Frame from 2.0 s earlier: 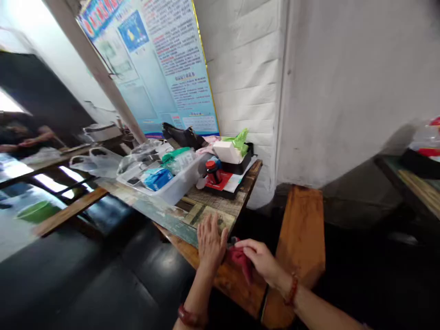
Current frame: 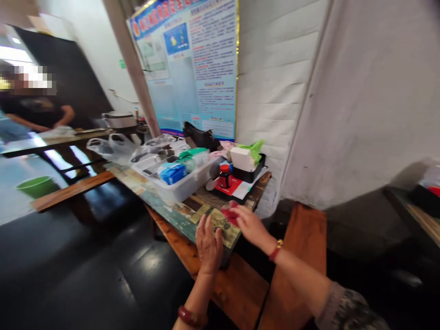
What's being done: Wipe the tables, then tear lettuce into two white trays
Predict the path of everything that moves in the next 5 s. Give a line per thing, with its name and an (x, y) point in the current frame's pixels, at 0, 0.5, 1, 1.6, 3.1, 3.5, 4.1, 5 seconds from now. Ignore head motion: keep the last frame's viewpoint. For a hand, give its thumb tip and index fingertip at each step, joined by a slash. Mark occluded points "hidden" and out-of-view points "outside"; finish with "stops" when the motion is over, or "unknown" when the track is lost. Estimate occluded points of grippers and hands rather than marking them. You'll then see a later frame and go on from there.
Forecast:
red and grey cleaning cloth: (230, 215) (232, 228) (274, 183) (259, 184) hidden hidden hidden hidden
left hand: (219, 229)/(212, 216) (223, 230)/(217, 214) (233, 233)/(236, 215) (232, 237)/(237, 215) outside unknown
right hand: (239, 221)/(229, 216) (242, 237)/(232, 234) (278, 184)/(275, 178) (260, 190)/(256, 185) unknown

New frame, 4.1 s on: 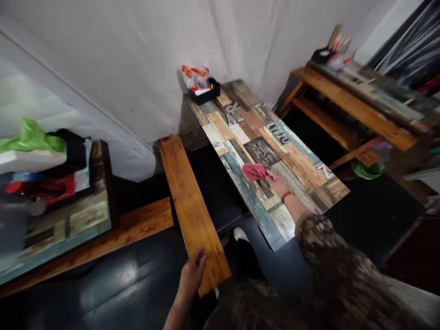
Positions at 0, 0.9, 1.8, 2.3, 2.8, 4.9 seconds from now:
red and grey cleaning cloth: (253, 171) (321, 296) (290, 204) (249, 138) (271, 197) (347, 168)
left hand: (206, 258)/(207, 251) (310, 308)/(297, 291) (271, 214)/(258, 215) (258, 211)/(249, 217) (257, 208)/(250, 215) (308, 252)/(293, 250)
right hand: (268, 177)/(266, 170) (319, 288)/(311, 292) (318, 219)/(305, 215) (254, 140)/(249, 138) (288, 200)/(281, 201) (344, 166)/(332, 164)

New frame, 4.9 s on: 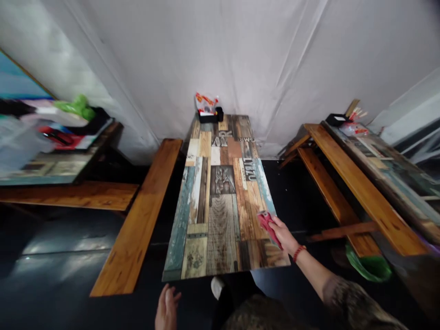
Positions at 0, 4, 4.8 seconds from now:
red and grey cleaning cloth: (268, 225) (299, 125) (244, 133)
left hand: (168, 287)/(169, 281) (301, 118)/(290, 125) (253, 128)/(249, 137)
right hand: (266, 221)/(259, 215) (299, 126)/(293, 122) (253, 138)/(244, 135)

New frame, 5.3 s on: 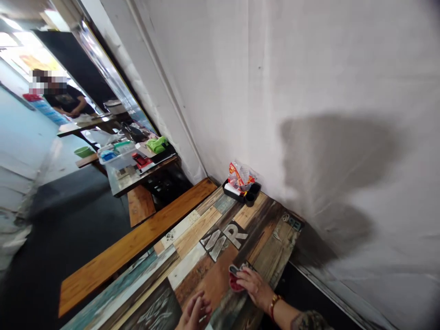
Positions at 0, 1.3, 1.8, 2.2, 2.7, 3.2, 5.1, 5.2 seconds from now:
red and grey cleaning cloth: (235, 279) hidden (262, 201) (254, 212) (235, 237) (239, 227) (249, 236) (248, 236)
left hand: (200, 297)/(203, 293) (237, 183)/(233, 186) unknown
right hand: (249, 286)/(238, 281) (259, 197)/(254, 190) (269, 208)/(263, 205) unknown

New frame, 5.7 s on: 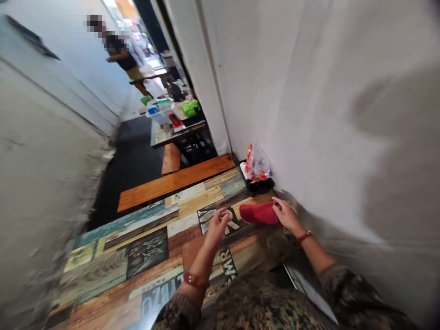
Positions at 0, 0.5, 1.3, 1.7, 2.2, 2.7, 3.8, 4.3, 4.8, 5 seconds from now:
red and grey cleaning cloth: (259, 213) (252, 222) (274, 216) (238, 266) outside (178, 279) (111, 293) (84, 308) (90, 301) (97, 282)
left hand: (231, 215)/(229, 211) (230, 242)/(228, 243) (219, 255)/(221, 257) (178, 322)/(186, 314) outside unknown
right hand: (276, 207)/(272, 201) (246, 240)/(242, 230) (274, 228)/(272, 219) (242, 282)/(236, 269) outside (179, 300)/(176, 289) (119, 288)/(110, 296) (95, 316)/(89, 317) (97, 301)/(91, 305) (97, 292)/(94, 288)

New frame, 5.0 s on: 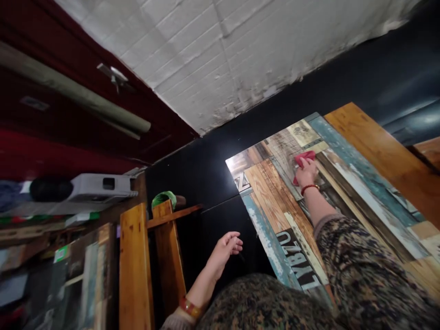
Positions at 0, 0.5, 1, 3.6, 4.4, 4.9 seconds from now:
red and grey cleaning cloth: (303, 161) (224, 237) (217, 245) (69, 278) (82, 184) (63, 203)
left hand: (239, 237)/(240, 236) (209, 247)/(215, 245) (150, 283)/(165, 274) (75, 264)/(90, 260) (75, 182)/(88, 183) (48, 207)/(65, 206)
right hand: (296, 168)/(295, 159) (231, 225)/(223, 226) (212, 252)/(212, 246) (50, 279)/(62, 283) (82, 184)/(80, 184) (57, 203)/(70, 206)

